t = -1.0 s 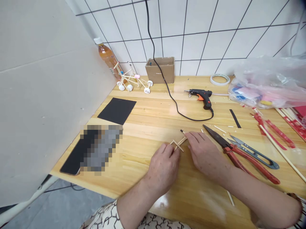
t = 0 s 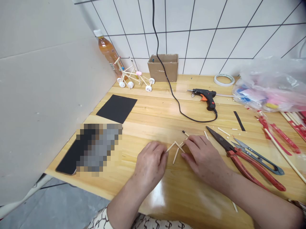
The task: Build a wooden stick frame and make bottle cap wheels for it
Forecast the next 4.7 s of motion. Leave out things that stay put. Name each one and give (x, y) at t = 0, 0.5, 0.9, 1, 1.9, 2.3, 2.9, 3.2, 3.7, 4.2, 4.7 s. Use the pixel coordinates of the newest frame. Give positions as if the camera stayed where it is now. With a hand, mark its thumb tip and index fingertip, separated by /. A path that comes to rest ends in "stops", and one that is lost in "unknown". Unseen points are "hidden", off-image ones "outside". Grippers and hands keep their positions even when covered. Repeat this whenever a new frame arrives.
short wooden stick: (175, 156) (175, 156) (175, 156) (175, 156) (175, 156) (175, 156) (175, 156) (175, 156) (175, 159) (181, 172) (181, 172)
left hand: (166, 152)/(168, 154) (165, 151)/(167, 154) (164, 149)/(166, 153) (165, 149)/(167, 153) (165, 149)/(167, 152) (165, 149)/(167, 152) (168, 151)/(168, 153) (174, 160)/(171, 165) (169, 164)/(169, 171) (169, 170)/(170, 176) (161, 151)/(163, 151)
right hand: (185, 151)/(183, 147) (185, 149)/(183, 147) (185, 149)/(183, 147) (185, 149)/(183, 147) (184, 149)/(183, 146) (184, 149)/(183, 147) (185, 150)/(183, 146) (193, 147)/(190, 147) (221, 137)/(226, 143) (211, 150)/(216, 158) (196, 151)/(202, 157)

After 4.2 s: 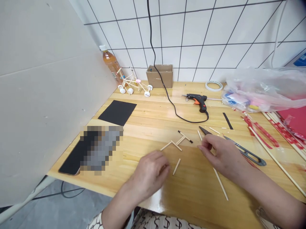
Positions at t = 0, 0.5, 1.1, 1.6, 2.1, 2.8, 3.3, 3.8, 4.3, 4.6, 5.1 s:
short wooden stick: (176, 167) (176, 167) (176, 167) (176, 167) (176, 167) (176, 167) (178, 164) (184, 163) (188, 157) (187, 159) (185, 156)
short wooden stick: (215, 130) (215, 130) (215, 130) (215, 130) (215, 130) (215, 130) (216, 126) (196, 154) (188, 160) (188, 161) (221, 133)
left hand: (166, 164)/(168, 170) (159, 148)/(160, 149) (174, 168)/(174, 173) (178, 174)/(177, 179) (171, 139)/(170, 142) (168, 135)/(169, 136) (180, 170)/(175, 169) (180, 165)/(178, 168) (191, 161)/(183, 159) (191, 162)/(183, 160) (183, 160)/(182, 158)
right hand: (202, 145)/(207, 151) (190, 147)/(195, 152) (210, 141)/(214, 146) (268, 128)/(268, 146) unknown

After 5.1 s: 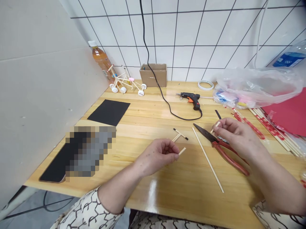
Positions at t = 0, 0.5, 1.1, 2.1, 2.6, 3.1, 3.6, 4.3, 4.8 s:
short wooden stick: (182, 152) (178, 161) (176, 162) (170, 150) (173, 150) (174, 150) (174, 149) (171, 151) (171, 151)
short wooden stick: (215, 127) (222, 126) (242, 117) (223, 131) stops
left hand: (180, 156)/(178, 155) (175, 164)/(176, 166) (170, 163)/(172, 166) (163, 155)/(166, 160) (166, 156)/(169, 160) (167, 155)/(169, 160) (168, 152)/(170, 156) (159, 152)/(162, 156) (164, 155)/(165, 161)
right hand: (211, 128)/(215, 129) (220, 127)/(222, 128) (245, 123)/(245, 124) (208, 143)/(208, 145) (195, 157)/(191, 163) (194, 159)/(190, 165) stops

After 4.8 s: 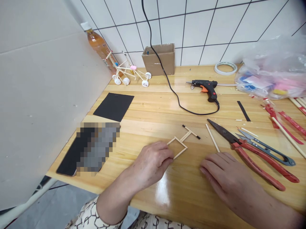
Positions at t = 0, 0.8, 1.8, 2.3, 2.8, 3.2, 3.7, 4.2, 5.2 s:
left hand: (171, 157)/(172, 163) (171, 156)/(173, 162) (173, 157)/(174, 162) (160, 145)/(162, 147) (159, 147)/(162, 151) (162, 150)/(164, 156) (158, 148)/(161, 153) stops

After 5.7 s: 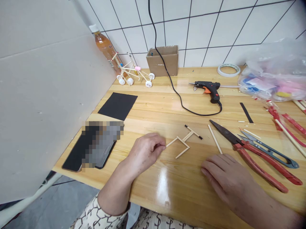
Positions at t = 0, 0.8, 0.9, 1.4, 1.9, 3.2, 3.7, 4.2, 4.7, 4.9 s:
short wooden stick: (182, 153) (180, 151) (177, 146) (169, 139) (169, 141) stops
left hand: (163, 146)/(165, 151) (173, 154)/(174, 160) (169, 150)/(169, 155) (164, 144)/(162, 149) (163, 143)/(165, 146) (162, 145)/(171, 143) stops

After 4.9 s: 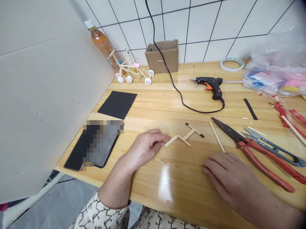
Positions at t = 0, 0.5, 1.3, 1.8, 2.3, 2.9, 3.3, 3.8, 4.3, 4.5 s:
short wooden stick: (171, 140) (170, 140) (171, 140) (171, 140) (171, 140) (172, 139) (170, 136) (177, 149) (185, 151) (185, 151)
left hand: (163, 142)/(173, 141) (162, 142)/(171, 141) (163, 143)/(172, 142) (163, 143)/(174, 142) (164, 140)/(169, 140) (167, 141)/(168, 140) (163, 139)/(165, 143) (168, 150)/(170, 155) (177, 155)/(178, 161) (178, 154)/(178, 162)
right hand: (212, 167)/(204, 171) (211, 167)/(205, 171) (211, 166)/(205, 171) (211, 167)/(205, 172) (211, 167)/(205, 171) (210, 166)/(205, 171) (210, 166)/(205, 171) (209, 165)/(205, 170) (215, 163)/(211, 170) (214, 156)/(210, 161)

